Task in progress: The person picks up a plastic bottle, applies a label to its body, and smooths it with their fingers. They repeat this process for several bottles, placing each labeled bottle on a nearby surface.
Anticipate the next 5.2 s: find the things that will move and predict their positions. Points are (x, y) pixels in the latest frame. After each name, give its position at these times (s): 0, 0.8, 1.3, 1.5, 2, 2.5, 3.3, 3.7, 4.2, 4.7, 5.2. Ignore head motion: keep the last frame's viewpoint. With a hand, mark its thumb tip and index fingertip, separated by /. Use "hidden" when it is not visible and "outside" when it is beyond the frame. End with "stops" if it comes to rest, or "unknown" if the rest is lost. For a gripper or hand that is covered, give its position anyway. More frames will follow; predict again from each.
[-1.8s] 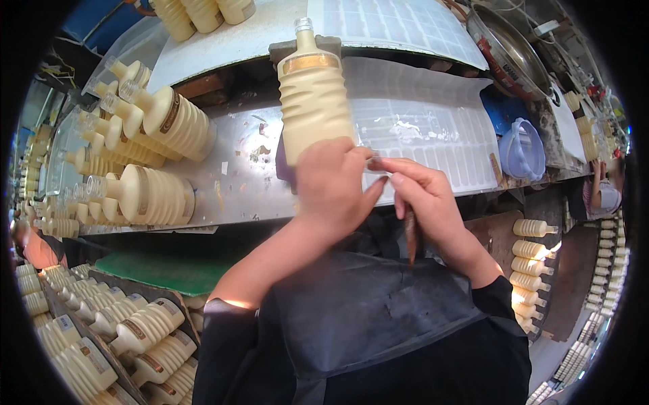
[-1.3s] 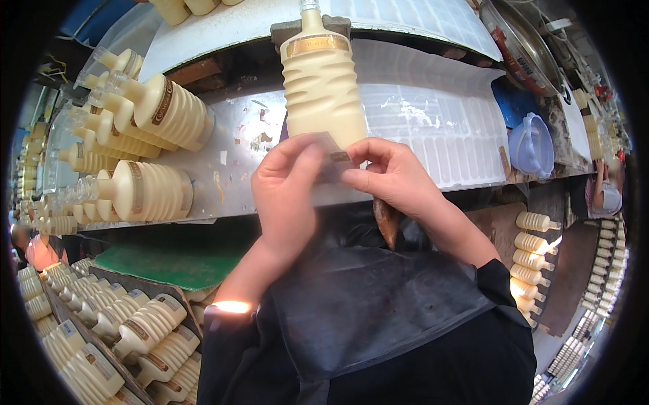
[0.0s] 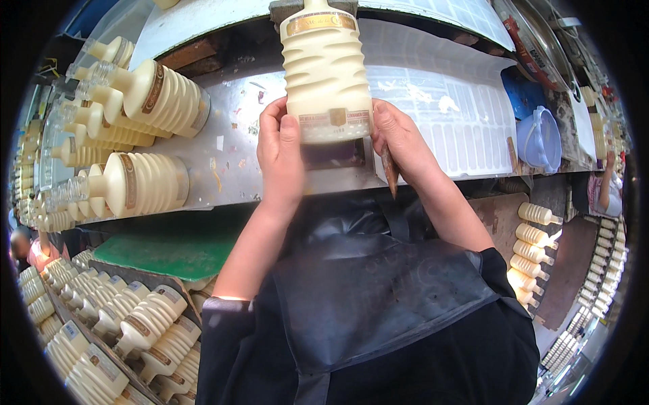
clear label with gold emblem: (335, 117) (333, 112) (333, 111) (335, 112) (349, 109) (359, 111) (316, 113) (335, 115) stops
brown flat scraper: (389, 170) (387, 167) (384, 172) (383, 172) (397, 170) (402, 164) (401, 182) (389, 179) stops
left hand: (298, 114)/(289, 99) (290, 113)/(288, 97) (301, 116)/(292, 96) (301, 115)/(292, 96) (329, 138)/(295, 98) (333, 138)/(299, 97) (309, 138)/(284, 102) (300, 120)/(288, 99) (308, 120)/(292, 99) (308, 115)/(292, 98) (316, 118)/(292, 99)
right hand: (369, 106)/(356, 109) (368, 101)/(353, 104) (359, 109)/(355, 97) (360, 110)/(354, 96) (375, 102)/(362, 98) (383, 101)/(363, 101) (381, 127)/(356, 93) (359, 115)/(355, 98) (353, 118)/(356, 99) (358, 111)/(353, 97) (352, 118)/(355, 101)

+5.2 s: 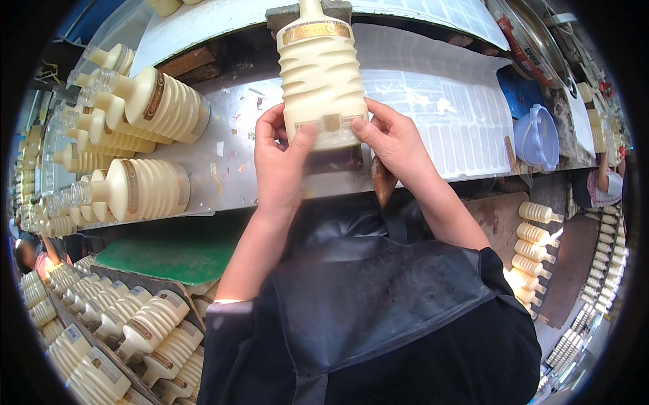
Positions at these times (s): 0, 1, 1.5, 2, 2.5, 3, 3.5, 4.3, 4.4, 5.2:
clear label with gold emblem: (331, 123) (333, 122) (333, 122) (351, 116) (341, 119) (332, 122) (347, 119) (332, 126) (331, 127) (324, 123)
brown flat scraper: (382, 180) (390, 118) (375, 145) (362, 150) (353, 147) (387, 138) (377, 147) (354, 148) stops
left hand: (314, 123)/(290, 104) (315, 122)/(291, 104) (316, 122)/(291, 105) (335, 145)/(299, 105) (336, 144)/(303, 105) (292, 123)/(284, 106) (329, 144)/(295, 106) (333, 142)/(304, 109) (333, 144)/(302, 109) (291, 120)/(283, 108)
right hand: (350, 122)/(352, 105) (388, 91)/(374, 86) (382, 130)/(388, 115) (369, 138)/(371, 121) (365, 132)/(367, 117) (389, 129)/(392, 116) (385, 130)/(387, 117) (363, 131)/(363, 116) (369, 130)/(369, 115) (373, 131)/(374, 117)

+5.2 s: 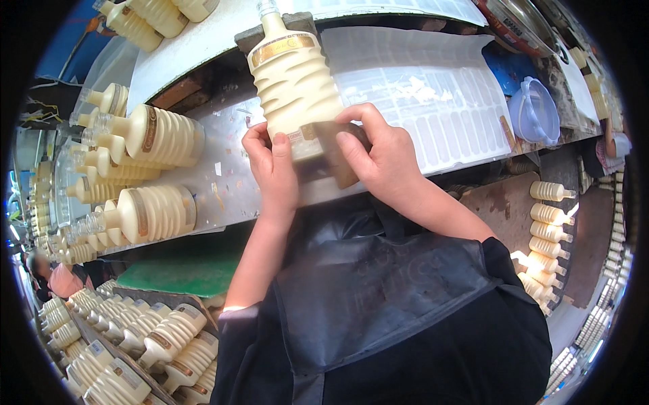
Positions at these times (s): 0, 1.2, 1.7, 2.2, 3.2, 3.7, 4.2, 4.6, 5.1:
cream ribbed bottle: (295, 91) (298, 90) (292, 98) (194, 17) outside outside stops
brown flat scraper: (340, 150) (368, 142) (364, 138) (444, 114) hidden hidden hidden hidden (539, 203)
cream ribbed bottle: hidden hidden hidden hidden (528, 284) (519, 286) (524, 280) (505, 256) (430, 145)
left hand: (274, 135)/(268, 124) (294, 142)/(259, 110) (244, 42)/(269, 41) outside outside (149, 5)/(144, 4) outside (446, 77)/(448, 68) (408, 206)/(414, 104)
right hand: (352, 134)/(351, 120) (369, 123)/(369, 113) (368, 121)/(364, 109) (449, 108)/(440, 90) (533, 277)/(535, 288) (540, 288)/(538, 297) (537, 283)/(534, 283) (535, 267)/(536, 262) (542, 124)/(539, 92)

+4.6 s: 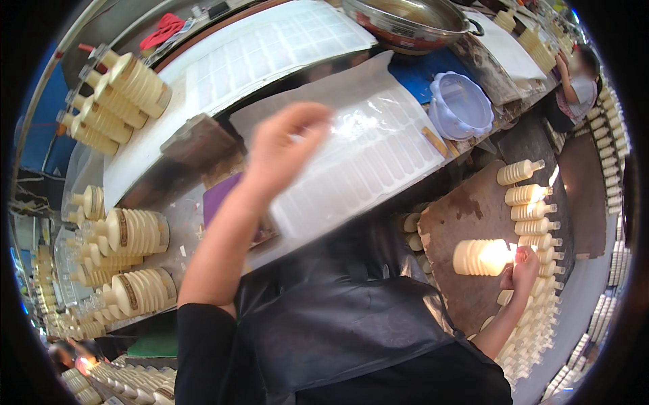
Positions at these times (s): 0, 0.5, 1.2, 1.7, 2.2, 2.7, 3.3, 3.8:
brown flat scraper: hidden (362, 249) hidden hidden hidden (353, 239) (426, 183) (399, 194)
cream ribbed bottle: (484, 257) (296, 210) (221, 181) (214, 179) stops
translucent white cover sheet: (345, 152) (345, 152) (345, 152) (345, 152) (340, 147) (342, 143) (372, 119) (373, 115)
left hand: (323, 130)/(327, 118) (302, 262)/(288, 173) (200, 184)/(183, 173) (214, 206)/(190, 191) (218, 210)/(195, 194) (268, 242)/(266, 233) (306, 243)/(303, 241) (307, 244)/(307, 235)
right hand: (520, 256)/(519, 250) (331, 172)/(316, 140) (325, 234)/(324, 227) (326, 236)/(329, 238) (329, 236)/(330, 238) (325, 216)/(325, 216) (415, 145)/(412, 147) (403, 145)/(403, 146)

